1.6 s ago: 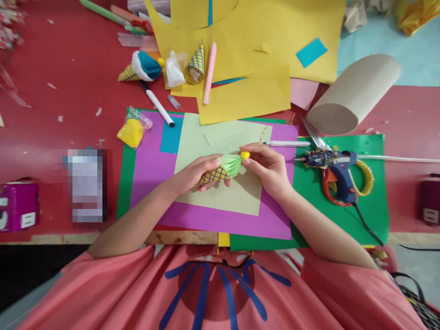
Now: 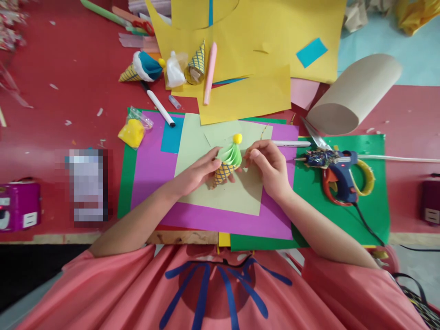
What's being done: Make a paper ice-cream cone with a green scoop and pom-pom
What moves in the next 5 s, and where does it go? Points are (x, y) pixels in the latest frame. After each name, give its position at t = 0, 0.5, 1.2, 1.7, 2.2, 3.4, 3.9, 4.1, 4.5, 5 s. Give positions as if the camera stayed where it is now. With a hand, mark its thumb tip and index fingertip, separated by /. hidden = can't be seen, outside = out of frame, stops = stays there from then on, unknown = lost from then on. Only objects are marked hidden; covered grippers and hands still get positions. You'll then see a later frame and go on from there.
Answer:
paper ice-cream cone with green scoop and yellow ball: (228, 162) (235, 161) (183, 132) (179, 131) stops
small plastic bag of white clay: (175, 71) (175, 71) (175, 71) (175, 71) (177, 75) (225, 152) (224, 156) (221, 158) (219, 162) (220, 164)
left hand: (223, 160)/(234, 158) (231, 167)/(231, 148) (185, 135)/(179, 119) (173, 123)/(174, 116) (181, 97)/(183, 64) (222, 149)/(222, 144) (228, 160)/(225, 149) (226, 162)/(223, 150) (233, 168)/(218, 156) (238, 170)/(221, 160)
right hand: (252, 151)/(249, 150) (241, 165)/(244, 161) (241, 160)/(243, 163) (243, 157)/(242, 163) (243, 158)/(241, 165) (252, 154)/(250, 153) (243, 165)/(236, 157) (242, 168)/(232, 159) (233, 175)/(229, 163) (238, 172)/(233, 169)

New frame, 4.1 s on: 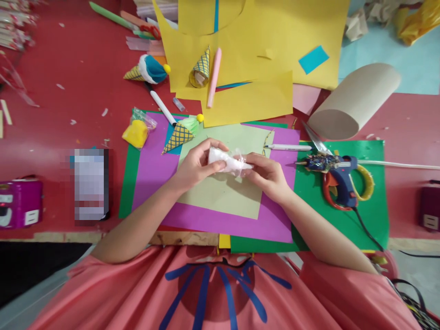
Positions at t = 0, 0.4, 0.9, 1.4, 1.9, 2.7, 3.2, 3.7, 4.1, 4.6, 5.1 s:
small plastic bag of white clay: (224, 160) (222, 165) (223, 166) (221, 164) (225, 166) (217, 159) (220, 152) (235, 171) (232, 177) (232, 176) (232, 171)
piece of white clay: hidden hidden hidden (245, 171) (249, 176) (254, 169) (263, 166) (263, 168) (258, 171) (262, 171) (263, 166)
left hand: (228, 164)/(225, 152) (235, 170)/(220, 158) (239, 173)/(223, 162) (233, 166)/(222, 159) (239, 172)/(226, 162) (232, 161)/(215, 153) (228, 158)/(218, 147) (234, 167)/(231, 158) (236, 169)/(232, 171) (234, 168)/(231, 168) (229, 164)/(226, 166)
right hand: (243, 171)/(234, 161) (235, 177)/(231, 165) (240, 175)/(235, 171) (237, 175)/(231, 164) (242, 173)/(238, 172) (245, 171)/(235, 161) (244, 165)/(247, 152) (245, 164)/(246, 165) (240, 169)/(241, 168) (243, 168)/(244, 169) (244, 162)/(244, 163)

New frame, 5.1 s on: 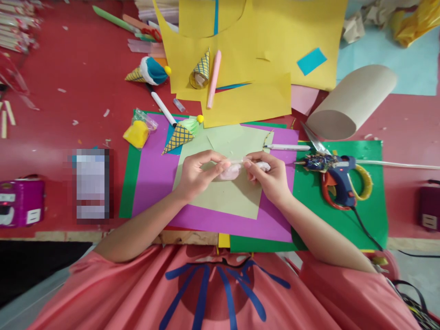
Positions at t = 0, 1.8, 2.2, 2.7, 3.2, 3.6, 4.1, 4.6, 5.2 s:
small plastic bag of white clay: (231, 171) (180, 82) stops
piece of white clay: (262, 166) hidden hidden hidden hidden hidden (196, 160) (212, 184) (211, 188)
white marker pen: (287, 148) (287, 148) (287, 148) (287, 148) (287, 148) (279, 142) (270, 167) (260, 190) (247, 193)
clear marker cap: (179, 105) (179, 105) (179, 105) (179, 105) (179, 105) (178, 105) (223, 156) (232, 181) (230, 188)
right hand: (244, 161)/(243, 163) (243, 163)/(234, 162) (215, 231)/(218, 169) (225, 222)/(230, 169) (271, 154)/(263, 142) (282, 139)/(282, 144) (266, 171)/(262, 164) (257, 190)/(252, 185) (245, 194)/(242, 194)

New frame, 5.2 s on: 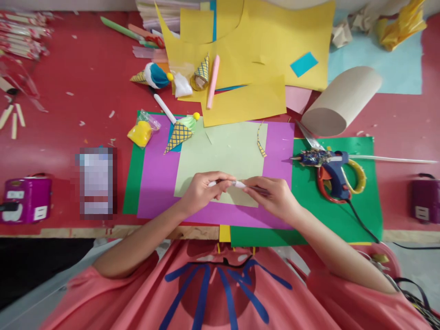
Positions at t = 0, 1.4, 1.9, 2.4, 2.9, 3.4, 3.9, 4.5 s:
piece of white clay: (212, 183) (227, 177) (219, 177) (215, 181) (209, 177) (237, 183) (235, 172) (233, 162)
white marker pen: (246, 186) (251, 107) stops
clear marker cap: (230, 182) (235, 97) stops
left hand: (233, 182)/(235, 181) (215, 140)/(220, 94) (190, 134)/(191, 84) (179, 130)/(196, 98) (177, 133)/(197, 99) (222, 190)/(237, 154) (213, 161)/(229, 150) (219, 148)/(238, 158)
right hand: (244, 188)/(241, 189) (245, 169)/(240, 145) (207, 180)/(231, 142) (229, 186)/(225, 143) (220, 187)/(218, 148) (186, 230)/(173, 177) (188, 210)/(182, 164) (230, 165)/(227, 154)

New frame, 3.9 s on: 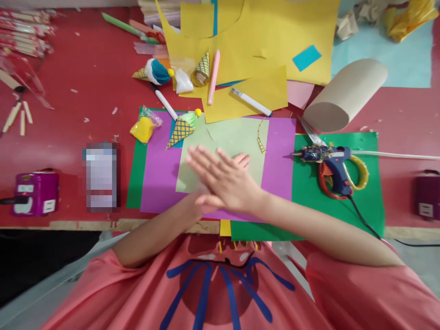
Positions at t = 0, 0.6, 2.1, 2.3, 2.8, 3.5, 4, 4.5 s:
piece of white clay: (235, 167) (233, 157) (231, 162) (232, 164) (232, 161) (230, 162) (230, 165) (235, 166)
left hand: (214, 156)/(230, 146) (220, 144)/(239, 154) (232, 170)/(232, 150) (232, 170)/(233, 160) (233, 170)/(231, 147) (233, 171)/(233, 157) (232, 169)/(233, 164) (230, 169)/(231, 162)
right hand: (190, 204)/(183, 159) (231, 160)/(228, 149) (234, 166)/(233, 159) (236, 167)/(233, 164) (236, 165)/(234, 158) (236, 165)/(236, 162) (229, 176)/(230, 155) (234, 173)/(235, 160)

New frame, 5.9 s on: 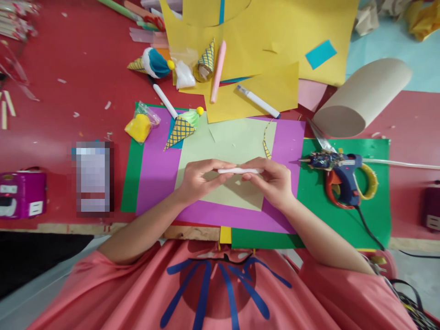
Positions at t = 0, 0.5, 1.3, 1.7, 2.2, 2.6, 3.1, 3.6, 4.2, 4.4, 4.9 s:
piece of white clay: (239, 171) (234, 171) (236, 171) (233, 167) (233, 171) stops
right hand: (242, 176)/(239, 165) (240, 175)/(236, 169) (239, 174)/(238, 170) (239, 176)/(240, 156) (240, 177)/(238, 165) (239, 176)/(236, 172) stops

